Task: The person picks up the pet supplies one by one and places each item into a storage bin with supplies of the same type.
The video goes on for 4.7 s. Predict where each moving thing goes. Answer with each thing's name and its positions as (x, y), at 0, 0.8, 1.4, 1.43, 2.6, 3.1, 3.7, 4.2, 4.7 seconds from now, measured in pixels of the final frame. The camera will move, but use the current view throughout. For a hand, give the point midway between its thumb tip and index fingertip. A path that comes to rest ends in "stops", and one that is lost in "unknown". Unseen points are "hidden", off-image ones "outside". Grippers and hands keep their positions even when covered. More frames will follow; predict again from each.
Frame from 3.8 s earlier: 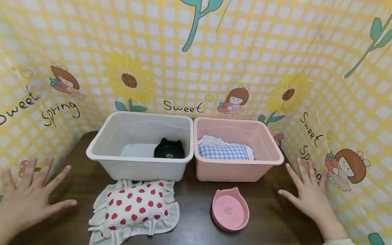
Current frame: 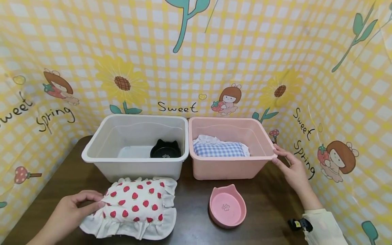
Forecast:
strawberry-print ruffled pillow: (134, 203) (142, 195) (158, 165) (160, 163) (204, 128) (217, 128) (228, 132) (228, 137) (225, 143)
left hand: (100, 201) (104, 190) (118, 156) (120, 154) (172, 117) (189, 116) (205, 120) (209, 125) (211, 134)

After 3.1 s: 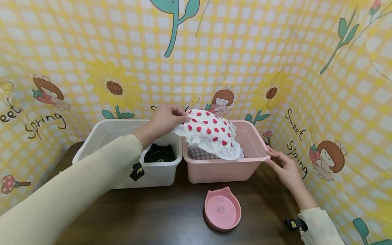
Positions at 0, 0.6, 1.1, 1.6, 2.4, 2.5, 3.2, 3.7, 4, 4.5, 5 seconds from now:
strawberry-print ruffled pillow: (209, 131) (221, 134) (222, 139) (219, 145) (214, 148) stops
left hand: (182, 119) (198, 123) (202, 127) (204, 136) (199, 137) (199, 137) (198, 144) (193, 163) (190, 173) (197, 187) (201, 191)

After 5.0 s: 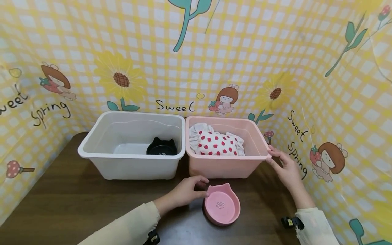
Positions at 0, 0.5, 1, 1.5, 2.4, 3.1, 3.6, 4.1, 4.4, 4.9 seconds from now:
pink cat-ear pet bowl: (222, 205) (221, 205) (214, 207) (207, 207) (189, 189) (169, 160) (144, 135) (129, 128) (125, 126) (131, 130)
left hand: (203, 186) (206, 190) (203, 187) (198, 183) (183, 161) (162, 134) (137, 113) (123, 109) (122, 107) (127, 114)

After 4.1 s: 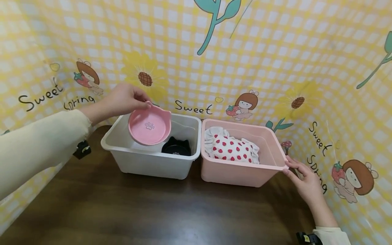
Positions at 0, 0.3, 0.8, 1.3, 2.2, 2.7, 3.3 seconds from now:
pink cat-ear pet bowl: (149, 126) (146, 123) (150, 127) (149, 136) (144, 144) stops
left hand: (145, 107) (144, 105) (148, 112) (147, 121) (140, 131) (141, 128) (141, 121)

